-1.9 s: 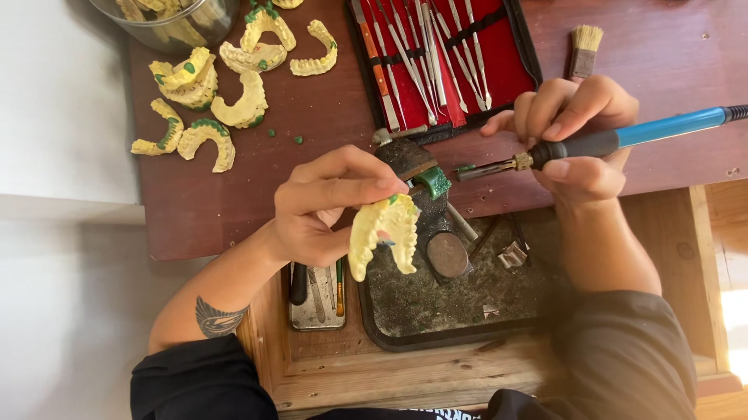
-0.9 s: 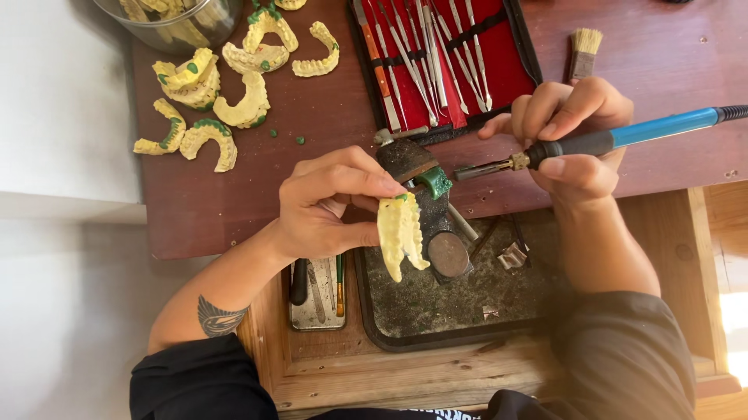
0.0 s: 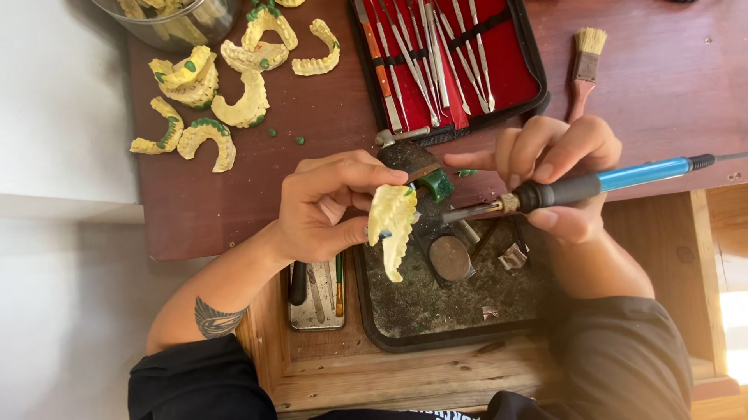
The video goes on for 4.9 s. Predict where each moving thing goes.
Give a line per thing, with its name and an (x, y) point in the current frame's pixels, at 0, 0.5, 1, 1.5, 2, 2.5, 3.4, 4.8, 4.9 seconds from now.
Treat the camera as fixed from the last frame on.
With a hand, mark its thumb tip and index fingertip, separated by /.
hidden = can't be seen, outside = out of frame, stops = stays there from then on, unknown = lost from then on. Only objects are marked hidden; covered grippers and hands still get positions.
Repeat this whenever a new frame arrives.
blue-handled soldering iron: (587, 186) (573, 198) (571, 201) (570, 200) (570, 200) (570, 200) (572, 201) stops
right hand: (538, 213)/(551, 178) (524, 226)/(537, 192) (523, 227)/(537, 193) (520, 226)/(536, 195) (518, 225)/(536, 193) (520, 226)/(536, 195) stops

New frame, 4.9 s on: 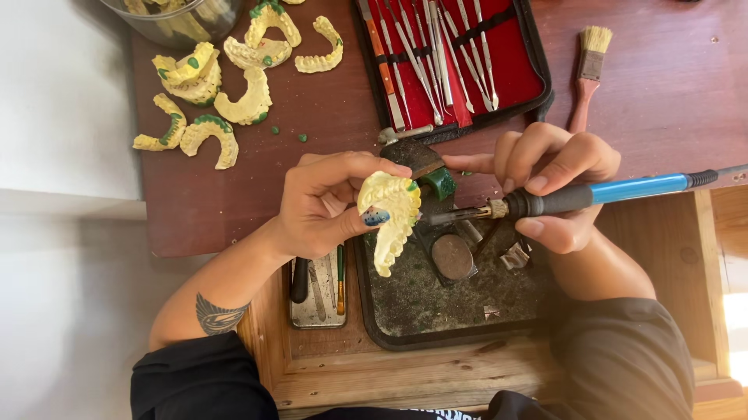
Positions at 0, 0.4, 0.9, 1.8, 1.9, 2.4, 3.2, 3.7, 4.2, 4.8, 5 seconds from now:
yellow plaster dental cast: (393, 216) (391, 215) (390, 200) (392, 201) (390, 201) (392, 207) stops
blue-handled soldering iron: (579, 196) (598, 178) (610, 146) (608, 145) (610, 144) (618, 154) (570, 208) stops
left hand: (378, 215)/(401, 171) (376, 216)/(400, 171) (373, 206)/(378, 153) (370, 255)/(378, 140) (363, 260)/(378, 143) (361, 258)/(365, 152) (367, 258)/(372, 168) (366, 256)/(371, 167) (368, 257)/(373, 168) (369, 260)/(373, 168) (368, 264)/(372, 168)
right hand: (526, 225)/(540, 190) (550, 203)/(564, 171) (556, 165)/(570, 138) (553, 165)/(568, 138) (554, 162)/(571, 137) (566, 176)/(579, 147) (519, 231)/(535, 202) stops

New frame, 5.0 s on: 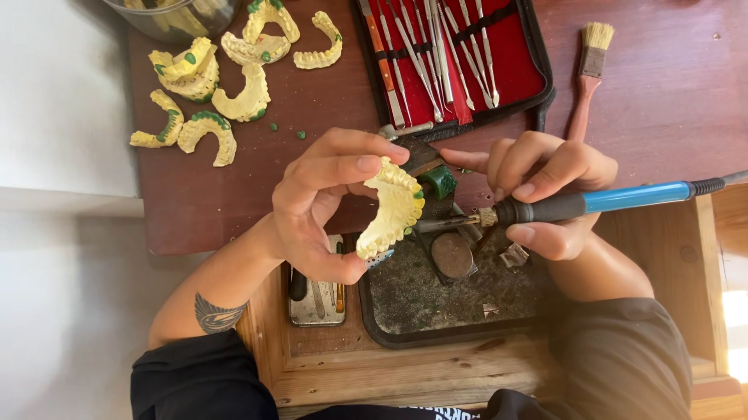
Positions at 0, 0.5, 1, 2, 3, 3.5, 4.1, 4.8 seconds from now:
blue-handled soldering iron: (568, 205) (569, 204) (571, 203) (569, 203) (569, 203) (567, 202) (569, 201) (627, 158)
left hand: (367, 262)/(371, 166) (368, 258)/(373, 166) (368, 259)/(373, 167) (370, 261)/(372, 168) (368, 261)/(373, 168) (368, 259)/(373, 167) (370, 259)/(371, 167) (358, 273)/(352, 188)
right hand: (514, 229)/(531, 200) (515, 227)/(532, 198) (517, 223)/(532, 196) (516, 226)/(531, 197) (517, 224)/(532, 195) (516, 221)/(530, 195) (517, 223)/(531, 196) (576, 173)/(593, 145)

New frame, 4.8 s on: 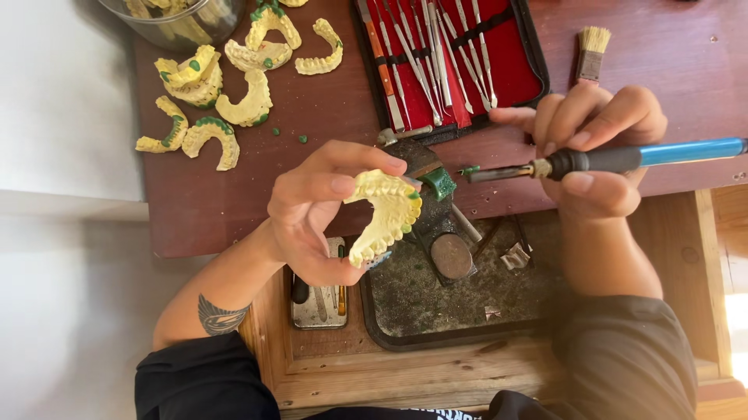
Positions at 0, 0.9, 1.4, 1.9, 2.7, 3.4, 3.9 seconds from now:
yellow plaster dental cast: (389, 212) (382, 202) (389, 218) (405, 235) stops
blue-handled soldering iron: (622, 159) (604, 148) (605, 147) (609, 165) (578, 183) stops
left hand: (358, 273)/(352, 189) (366, 208)/(379, 154) (388, 220)/(386, 184) (399, 244)/(387, 202) stops
right hand: (572, 174)/(589, 146) (551, 165)/(565, 141) (550, 166)/(566, 141) (563, 188)/(574, 157) (530, 209)/(545, 177) stops

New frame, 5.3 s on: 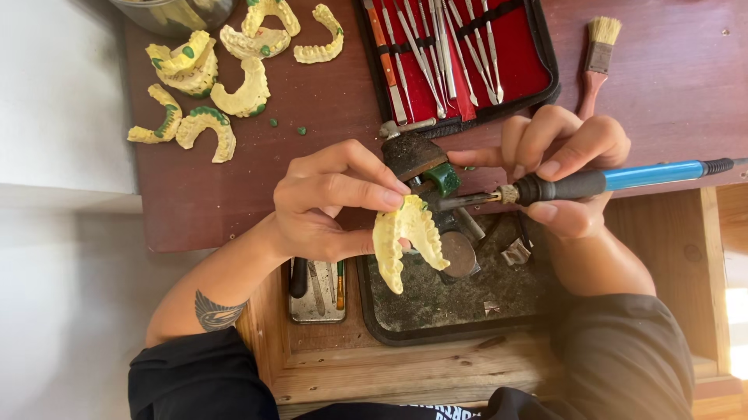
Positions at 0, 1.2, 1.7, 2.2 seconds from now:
blue-handled soldering iron: (589, 182) (613, 146) (613, 146) (619, 149)
right hand: (538, 209)/(557, 176) (554, 161)/(575, 137) (554, 162)/(574, 137) (567, 165)/(583, 139)

